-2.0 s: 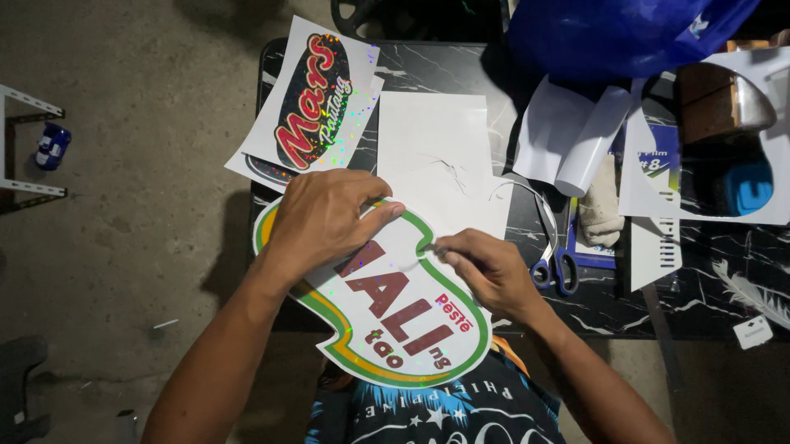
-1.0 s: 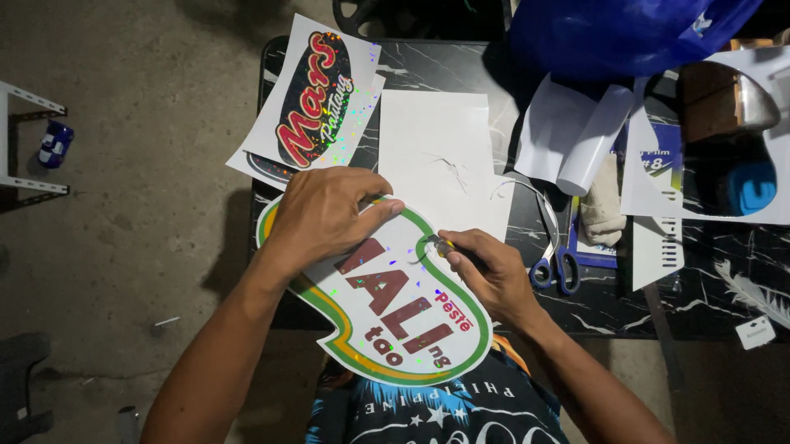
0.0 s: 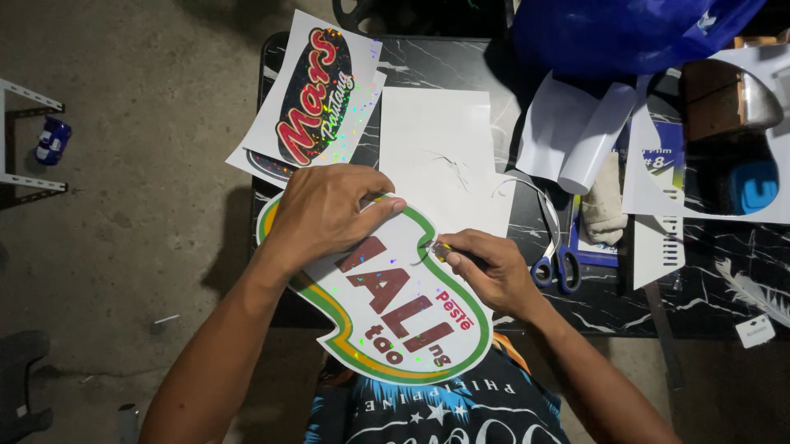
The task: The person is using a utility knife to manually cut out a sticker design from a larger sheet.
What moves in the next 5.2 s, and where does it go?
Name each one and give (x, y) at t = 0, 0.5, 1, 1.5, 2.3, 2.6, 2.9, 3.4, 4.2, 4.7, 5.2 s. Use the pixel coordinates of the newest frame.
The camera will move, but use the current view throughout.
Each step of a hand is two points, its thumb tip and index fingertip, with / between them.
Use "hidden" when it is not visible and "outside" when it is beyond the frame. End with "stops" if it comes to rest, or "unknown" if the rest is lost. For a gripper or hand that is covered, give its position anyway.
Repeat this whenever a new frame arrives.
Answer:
green-bordered MALI sticker: (375, 289) (376, 291) (371, 283) (405, 254) (438, 274) (434, 274) (433, 274) (369, 313) (396, 312) stops
yellow and black utility knife: (447, 252) (449, 253) (462, 221) (523, 246) (471, 259) (473, 259) (501, 241) (516, 220) (516, 263) (512, 275) (534, 251)
left hand: (402, 205)/(384, 195) (405, 208)/(387, 198) (390, 207)/(374, 186) (353, 249)/(353, 244) (381, 288)/(389, 261) (390, 295)/(397, 266) (372, 279)/(384, 257) (339, 220)/(363, 216) (404, 219)/(424, 216) (410, 219)/(427, 216) (401, 216)/(421, 218)
right hand: (449, 257)/(438, 238) (455, 254)/(438, 242) (464, 244)/(448, 229) (527, 263)/(535, 213) (469, 284)/(473, 233) (469, 285)/(478, 231) (509, 276)/(509, 229) (525, 232)/(503, 205) (529, 267)/(504, 241) (522, 284)/(499, 253) (537, 277)/(524, 246)

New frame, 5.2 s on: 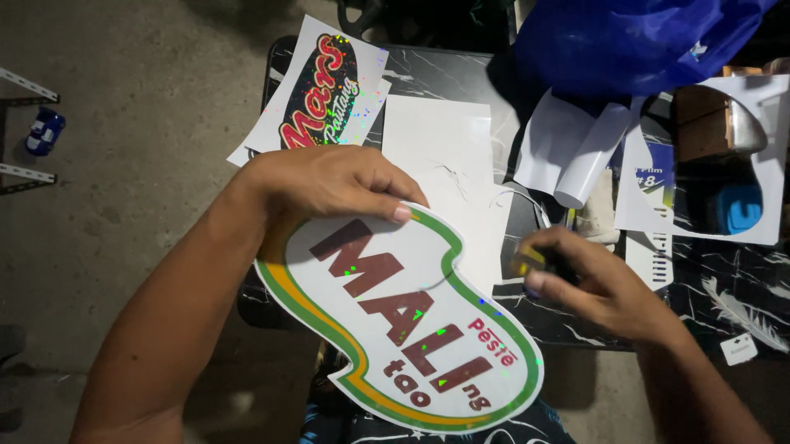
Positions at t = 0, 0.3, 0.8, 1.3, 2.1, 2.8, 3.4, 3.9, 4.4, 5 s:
green-bordered MALI sticker: (395, 316) (435, 269) (443, 296) (445, 298) (444, 292) (445, 292) (445, 291) (447, 291) (448, 291) (450, 284)
yellow and black utility knife: (531, 260) (584, 261) (479, 288) (473, 290) (470, 290) (467, 293) (464, 296) (462, 299) (460, 306) (456, 308)
left hand: (406, 220)/(423, 223) (379, 232)/(398, 227) (383, 295)/(396, 269) (390, 310)/(401, 279) (398, 321)/(404, 288) (398, 319)/(407, 286) (399, 317)/(407, 287) (399, 321)/(406, 286) (401, 320)/(409, 287) (405, 322)/(410, 289)
right hand: (534, 286)/(521, 255) (576, 285)/(594, 222) (479, 318)/(488, 266) (474, 319)/(478, 268) (477, 321)/(479, 268) (476, 325)/(476, 272) (474, 329)/(472, 277) (472, 332)/(469, 280) (471, 337)/(467, 285) (468, 341)/(462, 287)

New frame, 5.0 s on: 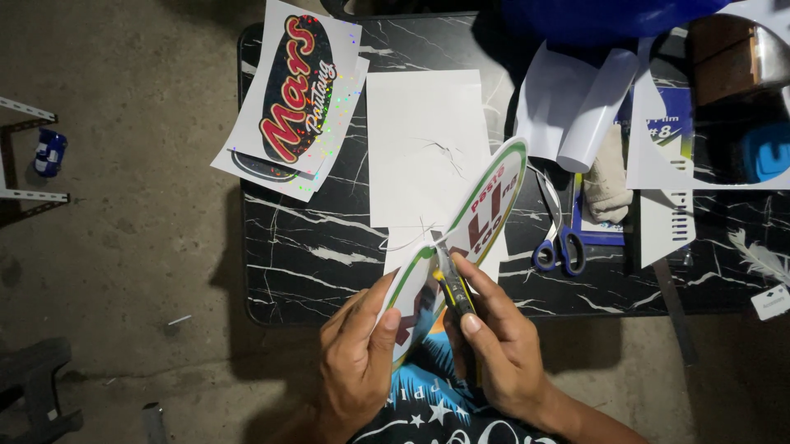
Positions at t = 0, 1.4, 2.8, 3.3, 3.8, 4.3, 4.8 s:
green-bordered MALI sticker: (442, 261) (411, 278) (378, 287) stops
yellow and black utility knife: (453, 285) (527, 226) (458, 234) (443, 238) (443, 249) (446, 252) (449, 256)
left hand: (393, 307)/(397, 271) (354, 252)/(374, 233) (397, 191)/(394, 179) (399, 190)/(395, 179) (396, 197)/(392, 183) stops
right hand: (466, 319)/(460, 262) (499, 238)/(517, 226) (459, 244)/(456, 229) (445, 238)/(446, 234) (444, 244)/(440, 242) (446, 248)/(443, 246) (449, 251)/(445, 249)

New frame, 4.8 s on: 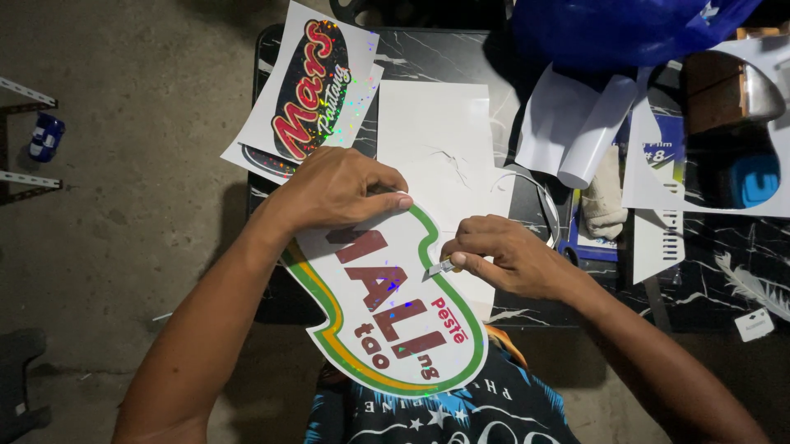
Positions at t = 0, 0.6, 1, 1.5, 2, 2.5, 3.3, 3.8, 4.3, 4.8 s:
green-bordered MALI sticker: (386, 294) (386, 294) (384, 294) (381, 295) (376, 295) (373, 295) (367, 294) (361, 295) stops
yellow and black utility knife: (452, 264) (455, 269) (456, 272) (456, 274) (459, 278) (461, 281) (463, 288) (462, 290) (463, 293) (464, 298)
left hand: (407, 205)/(401, 194) (405, 205)/(399, 196) (403, 207)/(396, 197) (400, 205)/(394, 197) (393, 205)/(386, 197) (389, 205)/(380, 201) (373, 204)/(366, 201) (359, 205)/(353, 202) (355, 206)/(346, 204) (349, 206)/(343, 203)
right hand: (454, 258)/(448, 258) (456, 261)/(448, 263) (458, 264)/(448, 266) (460, 267)/(450, 269) (461, 269)/(453, 274) (465, 273)/(455, 276) (467, 278)/(456, 281) (468, 281)/(458, 282) (471, 284)/(458, 283) (470, 291)/(461, 288)

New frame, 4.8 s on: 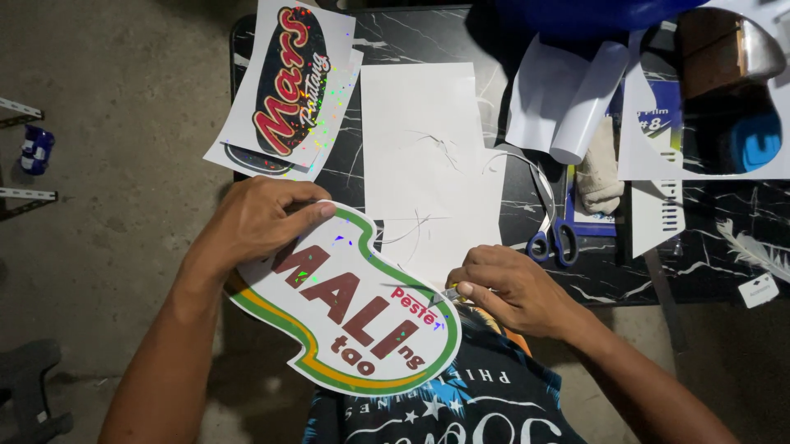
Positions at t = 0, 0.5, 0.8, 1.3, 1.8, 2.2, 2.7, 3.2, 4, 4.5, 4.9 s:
green-bordered MALI sticker: (343, 298) (340, 300) (336, 300) (332, 303) (350, 280) (344, 300) stops
yellow and black utility knife: (456, 294) (458, 297) (458, 300) (457, 298) (466, 237) (459, 250) (459, 254) (464, 258) (468, 264) (470, 270) (468, 259)
left hand: (330, 208)/(326, 203) (325, 209)/(321, 209) (317, 210)/(314, 209) (311, 214)/(307, 214) (298, 205)/(295, 205) (295, 230)/(295, 233) (295, 231)/(298, 234) (293, 232)/(295, 233) (291, 233)/(294, 236) stops
right hand: (461, 286)/(453, 283) (465, 289)/(454, 286) (467, 294)/(455, 290) (465, 297)/(453, 291) (473, 228)/(467, 231) (462, 245)/(457, 245) (466, 247)/(461, 248) (471, 251)/(461, 251) (478, 260)/(465, 259) (480, 266)/(468, 266) (477, 255)/(467, 250)

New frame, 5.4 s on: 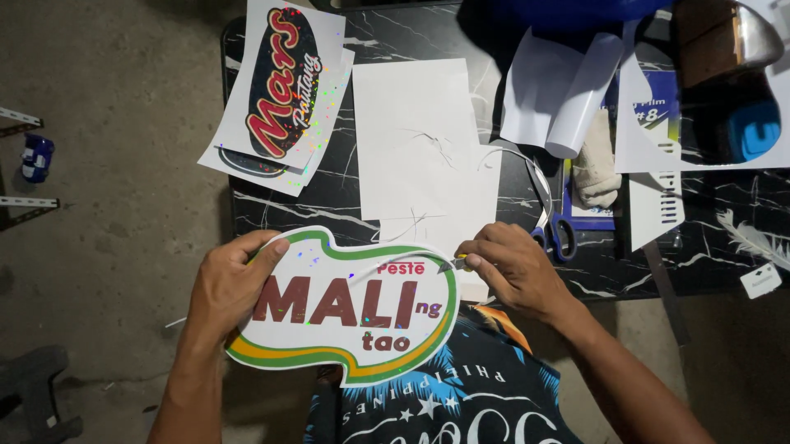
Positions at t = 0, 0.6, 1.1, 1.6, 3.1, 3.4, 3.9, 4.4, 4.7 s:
green-bordered MALI sticker: (339, 305) (339, 306) (338, 306) (328, 301) (352, 266) (363, 276) (351, 317) (351, 323) (349, 326)
yellow and black utility knife: (464, 261) (466, 268) (466, 276) (474, 285) (504, 252) (523, 238) (513, 262) (458, 209) (439, 213)
left hand: (285, 241)/(286, 243) (285, 242)/(285, 244) (282, 245)/(283, 248) (262, 248)/(265, 250) (259, 236)/(268, 232) (275, 241)/(285, 236) (370, 246)/(391, 195) (372, 254)/(400, 204) (372, 256)/(401, 208)
right hand: (473, 257)/(461, 255) (471, 265)/(461, 263) (471, 273)/(460, 270) (480, 277)/(458, 284) (474, 253)/(470, 218) (485, 241)/(479, 227) (470, 271)/(463, 253) (462, 205)/(451, 208) (436, 208)/(436, 207)

